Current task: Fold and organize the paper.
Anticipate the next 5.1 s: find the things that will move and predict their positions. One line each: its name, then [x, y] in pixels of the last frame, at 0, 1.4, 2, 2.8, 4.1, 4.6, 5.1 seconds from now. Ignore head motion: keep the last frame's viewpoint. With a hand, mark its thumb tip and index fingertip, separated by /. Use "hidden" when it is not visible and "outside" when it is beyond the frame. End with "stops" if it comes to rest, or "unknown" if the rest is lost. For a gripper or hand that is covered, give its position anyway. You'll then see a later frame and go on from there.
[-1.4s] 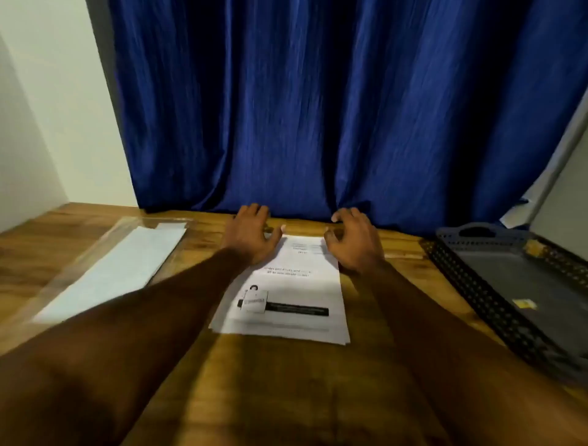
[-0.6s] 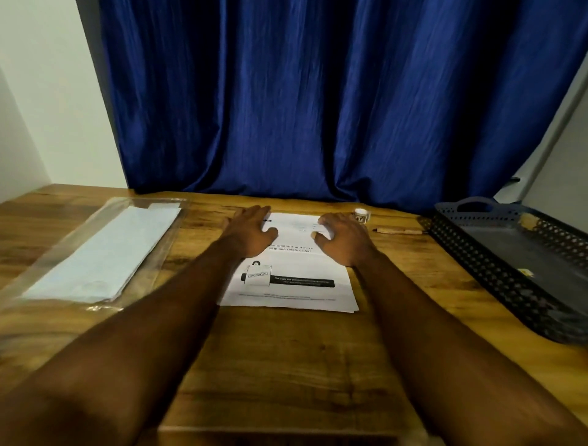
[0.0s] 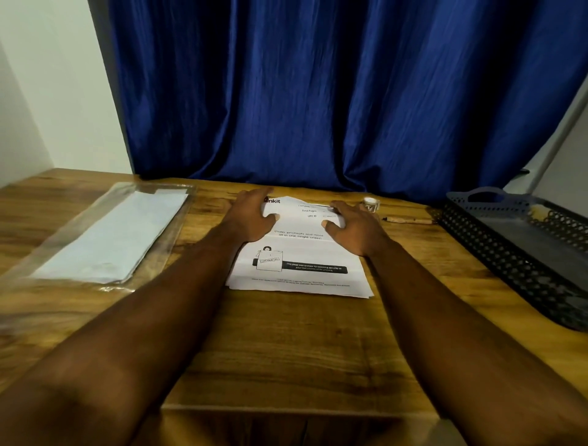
white printed paper sheet: [300, 246] [303, 247] [303, 241] [308, 247] [305, 219] [301, 223] [311, 223]
left hand: [277, 216]/[270, 190] [283, 218]/[284, 202] [292, 210]/[278, 227] [293, 228]/[287, 202] [295, 223]/[289, 227] [291, 223]/[288, 213] [295, 226]/[290, 206]
right hand: [325, 221]/[332, 204] [323, 219]/[323, 177] [311, 215]/[310, 205] [325, 221]/[334, 208] [321, 213]/[319, 215] [307, 222]/[310, 208] [329, 216]/[336, 205]

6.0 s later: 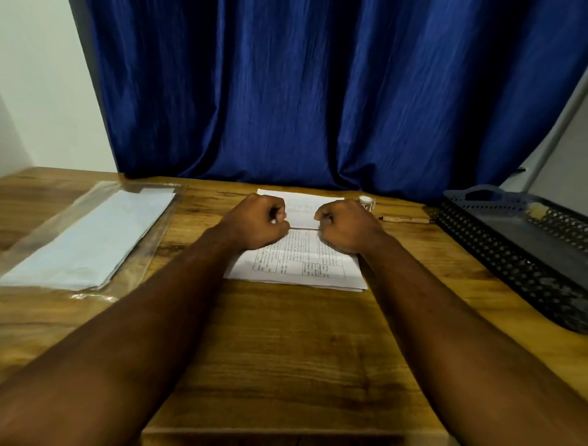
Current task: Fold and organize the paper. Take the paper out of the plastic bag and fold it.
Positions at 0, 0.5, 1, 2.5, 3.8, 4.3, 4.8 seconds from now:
white printed paper sheet: [302, 215] [295, 219] [298, 221] [253, 237] stops
long white envelope: [94, 237] [94, 237] [94, 237] [94, 237] [95, 219] [93, 224] [87, 223]
left hand: [285, 226]/[279, 228] [287, 223]/[284, 207] [282, 220]/[269, 198] [182, 257]/[185, 233] [158, 226]/[168, 231] [150, 234]/[166, 233] [141, 242]/[159, 234]
right hand: [325, 222]/[318, 217] [305, 222]/[307, 208] [317, 221]/[332, 203] [195, 231]/[192, 210] [168, 246]/[169, 242] [172, 254]/[168, 230] [169, 246]/[161, 244]

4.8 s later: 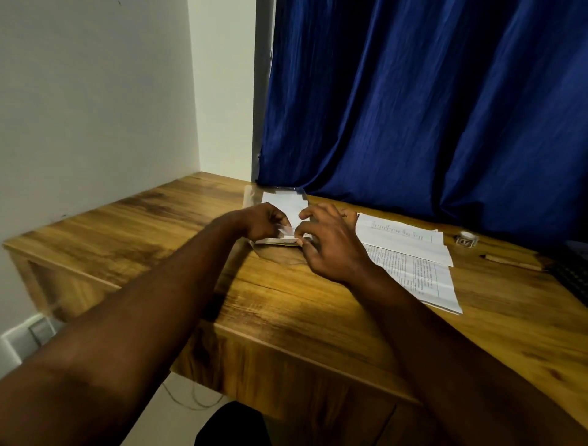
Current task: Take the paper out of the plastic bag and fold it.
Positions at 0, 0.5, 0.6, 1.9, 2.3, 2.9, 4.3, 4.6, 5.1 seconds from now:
white printed paper sheet: [403, 240] [403, 240] [403, 240] [403, 240] [403, 240] hidden [455, 225] [458, 223] [458, 222]
long white envelope: [288, 213] [286, 213] [288, 209] [386, 196] [383, 212] [391, 222] [345, 227] [341, 226] [341, 220]
left hand: [276, 234]/[287, 231] [265, 240]/[272, 217] [268, 235]/[274, 224] [281, 225]/[261, 225] [356, 205]/[359, 211] [358, 200]/[352, 208] [369, 211]/[361, 213] [364, 210]/[358, 216] [363, 204]/[358, 214]
right hand: [302, 240]/[296, 238] [315, 210]/[311, 206] [319, 204]/[315, 199] [444, 187]/[446, 182] [438, 181]/[438, 179] [412, 228]/[411, 225] [414, 223]/[424, 226] [419, 220]/[430, 217] [408, 220]/[419, 212]

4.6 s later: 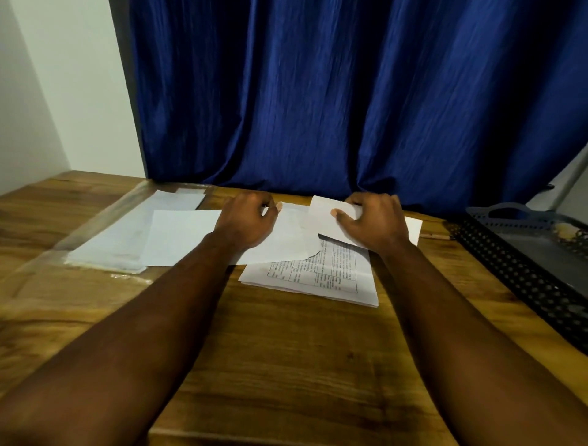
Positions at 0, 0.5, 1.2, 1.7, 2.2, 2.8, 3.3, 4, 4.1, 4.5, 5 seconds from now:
white printed paper sheet: [358, 224] [356, 225] [354, 227] [341, 240] [342, 242] [338, 246] [335, 252] [335, 251] [336, 250] [339, 242] [340, 239]
long white envelope: [230, 235] [227, 229] [227, 231] [219, 236] [218, 237] [216, 238] [215, 244] [212, 244] [211, 246] [209, 249] [214, 262]
left hand: [276, 202]/[271, 210] [274, 195]/[271, 208] [271, 192]/[269, 206] [267, 193]/[266, 205] [269, 191]/[268, 209] [277, 207]/[273, 214] [287, 242]/[296, 233] [286, 232]/[279, 222] [284, 229]/[276, 223] [280, 216]/[272, 218] [274, 241]/[272, 226]
right hand: [336, 206]/[347, 200] [324, 208]/[336, 196] [325, 210]/[333, 198] [320, 218]/[330, 221] [322, 223]/[329, 227] [320, 225]/[319, 229] [316, 235]/[317, 235] [315, 235]/[317, 236] [318, 232]/[319, 233] [332, 219]/[327, 222] [331, 206]/[329, 209]

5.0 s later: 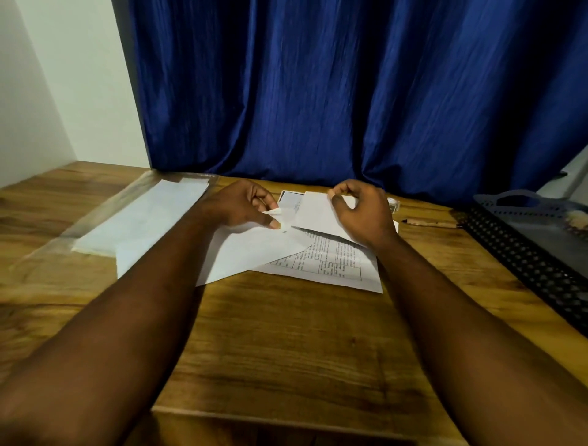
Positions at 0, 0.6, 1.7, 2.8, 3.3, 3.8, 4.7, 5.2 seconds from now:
long white envelope: [217, 250] [223, 239] [230, 243] [238, 244] [237, 236] [229, 216] stops
left hand: [277, 229]/[275, 214] [279, 208]/[280, 194] [294, 210]/[296, 202] [299, 197]/[300, 201] [295, 196]/[301, 198] [296, 186]/[302, 189] [293, 183]/[300, 187] [291, 182]/[298, 184]
right hand: [334, 193]/[332, 197] [324, 204]/[325, 206] [322, 208]/[322, 210] [317, 208]/[320, 200] [316, 208]/[316, 190] [319, 209]/[326, 191] [340, 202]/[343, 211] [328, 198]/[331, 190]

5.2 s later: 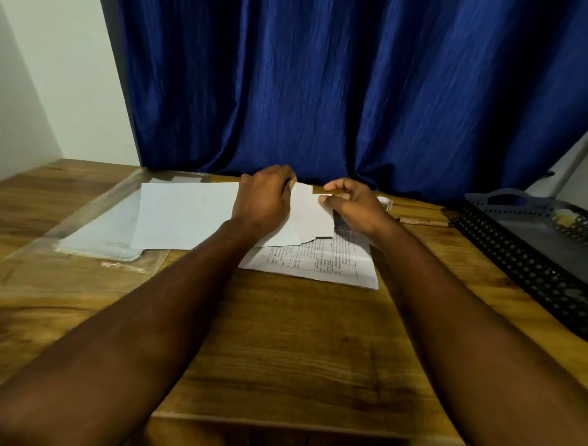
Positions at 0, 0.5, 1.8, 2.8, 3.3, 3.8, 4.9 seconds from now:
long white envelope: [222, 215] [229, 216] [236, 220] [235, 237] [235, 238] [233, 237] [251, 212]
left hand: [284, 180]/[291, 182] [293, 180]/[299, 184] [285, 180]/[285, 191] [311, 235]/[307, 222] [302, 228]/[314, 208] [314, 230]/[308, 217] [330, 192]/[336, 192]
right hand: [321, 197]/[324, 189] [303, 204]/[312, 194] [293, 214]/[301, 204] [318, 211]/[312, 214] [310, 225]/[314, 203] [316, 253]/[315, 229] [345, 176]/[336, 187]

